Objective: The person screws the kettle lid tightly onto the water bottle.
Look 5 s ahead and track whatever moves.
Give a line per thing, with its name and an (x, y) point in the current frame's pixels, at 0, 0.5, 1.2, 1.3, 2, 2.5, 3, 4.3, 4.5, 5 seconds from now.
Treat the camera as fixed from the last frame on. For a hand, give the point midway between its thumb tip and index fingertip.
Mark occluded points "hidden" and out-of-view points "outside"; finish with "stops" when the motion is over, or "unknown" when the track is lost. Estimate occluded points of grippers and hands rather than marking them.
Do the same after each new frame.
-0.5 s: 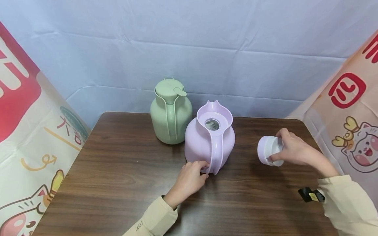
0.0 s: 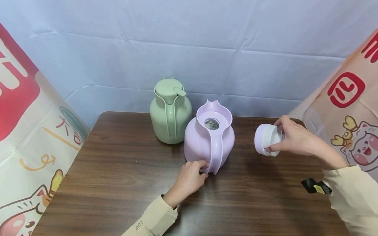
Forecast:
purple and white kettle lid: (267, 140) (264, 129) (256, 113) (254, 111) (231, 104) (219, 107) (215, 111) stops
right hand: (275, 138) (274, 127) (268, 111) (266, 109) (243, 102) (230, 106) (226, 111) (227, 114) (228, 114) (225, 109)

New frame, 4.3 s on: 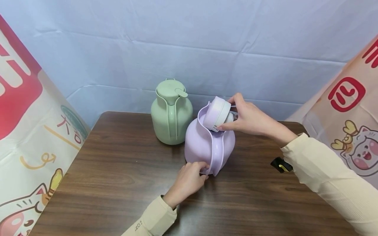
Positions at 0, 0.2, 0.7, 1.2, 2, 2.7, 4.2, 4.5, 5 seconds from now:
right hand: (228, 116) (229, 115) (226, 110) (219, 113) (221, 116) (223, 117) (227, 118) (227, 117) (224, 115)

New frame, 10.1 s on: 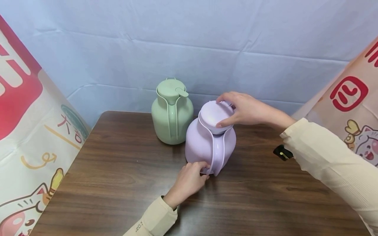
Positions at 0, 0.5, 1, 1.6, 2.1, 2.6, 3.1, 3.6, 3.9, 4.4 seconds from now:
right hand: (222, 115) (224, 108) (238, 112) (237, 110) (235, 109) (235, 112) (236, 107) (235, 102) (236, 105) (240, 108)

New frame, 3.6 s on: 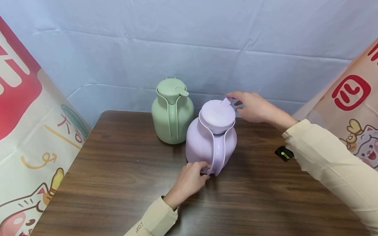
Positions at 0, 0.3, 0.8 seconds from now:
right hand: (236, 102) (237, 104) (241, 108)

